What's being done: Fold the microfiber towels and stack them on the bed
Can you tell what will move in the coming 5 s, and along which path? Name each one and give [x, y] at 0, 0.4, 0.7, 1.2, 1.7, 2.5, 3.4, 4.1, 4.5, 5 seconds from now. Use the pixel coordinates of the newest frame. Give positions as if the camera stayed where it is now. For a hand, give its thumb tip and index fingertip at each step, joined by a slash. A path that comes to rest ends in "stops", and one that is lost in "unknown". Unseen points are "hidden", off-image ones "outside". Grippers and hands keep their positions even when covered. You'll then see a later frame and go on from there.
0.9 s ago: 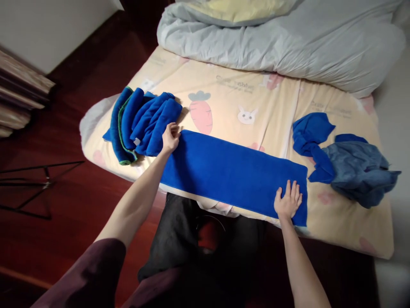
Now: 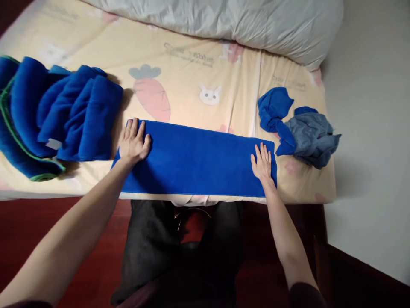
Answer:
blue microfiber towel: [200, 163] [200, 163] [200, 163] [200, 163] [200, 163] [200, 163] [200, 163] [197, 163] [198, 163] [202, 181]
left hand: [150, 135]/[142, 122] [151, 135]/[143, 122] [151, 135]/[143, 122] [150, 135]/[143, 123] [137, 162]/[134, 146] [147, 210]/[134, 190] [207, 199]/[206, 195] [207, 193]/[209, 190] [207, 199]/[208, 197] [169, 220]/[172, 233]
right hand: [254, 156]/[256, 146] [269, 141]/[267, 139] [268, 139]/[267, 136] [264, 145]/[269, 138] [269, 174]/[273, 163] [262, 207]/[271, 194] [211, 146]/[205, 146] [212, 129]/[211, 131] [216, 121]/[212, 119] [241, 95]/[237, 96]

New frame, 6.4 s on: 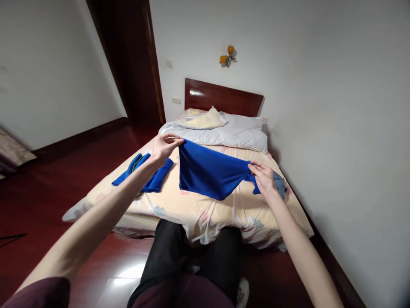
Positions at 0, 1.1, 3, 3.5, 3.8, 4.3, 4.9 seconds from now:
blue microfiber towel: [210, 170] [207, 163] [201, 198] stops
left hand: [187, 140]/[180, 139] [186, 146]/[184, 144] [179, 216]/[174, 214] [186, 192]/[181, 193] [190, 181]/[185, 182] [191, 176]/[188, 174] [190, 177]/[190, 176]
right hand: [247, 165]/[250, 163] [234, 163]/[239, 159] [218, 218]/[226, 219] [218, 198]/[224, 201] [217, 187]/[224, 188] [217, 179]/[223, 181] [220, 181]/[221, 179]

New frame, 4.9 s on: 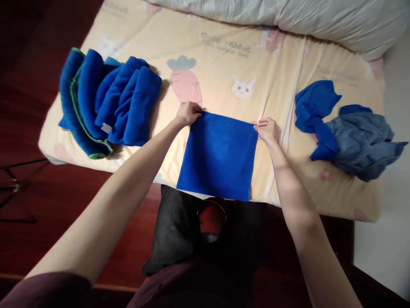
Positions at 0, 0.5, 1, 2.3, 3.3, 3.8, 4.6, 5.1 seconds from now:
left hand: [200, 115]/[200, 112] [201, 99]/[199, 99] [213, 122]/[208, 108] [181, 191]/[182, 176] [181, 179]/[183, 174] [184, 167]/[185, 167] [182, 173]/[183, 169] [184, 172]/[181, 168]
right hand: [253, 126]/[257, 124] [256, 118]/[256, 119] [239, 128]/[244, 117] [247, 200]/[249, 188] [249, 190]/[246, 185] [250, 179]/[251, 182] [249, 184]/[249, 181] [250, 183]/[249, 182]

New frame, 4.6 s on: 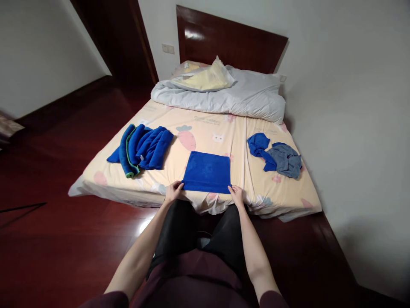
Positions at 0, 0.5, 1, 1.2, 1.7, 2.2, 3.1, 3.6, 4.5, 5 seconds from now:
left hand: [184, 183]/[183, 184] [185, 183]/[182, 183] [185, 184]/[187, 179] [192, 188]/[193, 185] [185, 187]/[190, 180] [185, 181]/[187, 180] [184, 178]/[183, 180] [184, 180]/[182, 180] [185, 180]/[187, 177] [185, 183]/[188, 179]
right hand: [228, 186]/[229, 188] [229, 186]/[229, 188] [228, 186]/[229, 185] [225, 189]/[220, 186] [229, 191]/[224, 184] [229, 187]/[226, 183] [229, 183]/[231, 188] [229, 183]/[230, 187] [229, 184]/[228, 183] [224, 189]/[226, 183]

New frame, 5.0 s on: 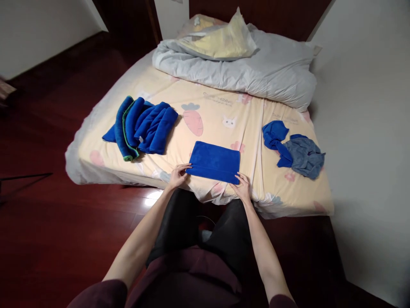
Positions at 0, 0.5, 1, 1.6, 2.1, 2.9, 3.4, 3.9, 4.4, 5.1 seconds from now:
blue microfiber towel: [215, 163] [214, 161] [215, 161] [214, 167] [213, 168] [214, 169] [214, 168] [214, 168] [214, 168] [212, 173]
right hand: [232, 182]/[234, 175] [239, 181]/[235, 176] [239, 178]/[237, 177] [239, 177]/[238, 182] [239, 176]/[239, 182] [237, 177]/[239, 178] [236, 179]/[234, 175] [238, 181]/[235, 175] [238, 178]/[238, 180] [238, 176]/[238, 182]

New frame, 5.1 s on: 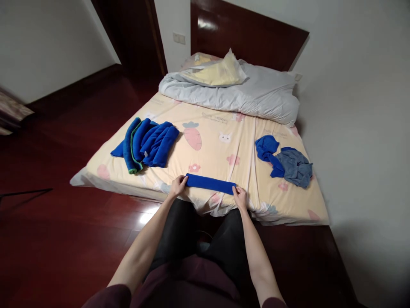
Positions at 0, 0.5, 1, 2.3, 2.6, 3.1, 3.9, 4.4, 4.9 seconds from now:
blue microfiber towel: [210, 184] [210, 184] [212, 183] [173, 154] [167, 148] [168, 152] [168, 151] [161, 145] [175, 147]
right hand: [234, 186]/[234, 192] [233, 186]/[233, 192] [234, 189]/[234, 184] [157, 147]/[167, 147] [150, 142]/[160, 140] [155, 148]/[164, 143] [154, 149]/[165, 143] [162, 144]/[186, 129] [203, 231]/[201, 221]

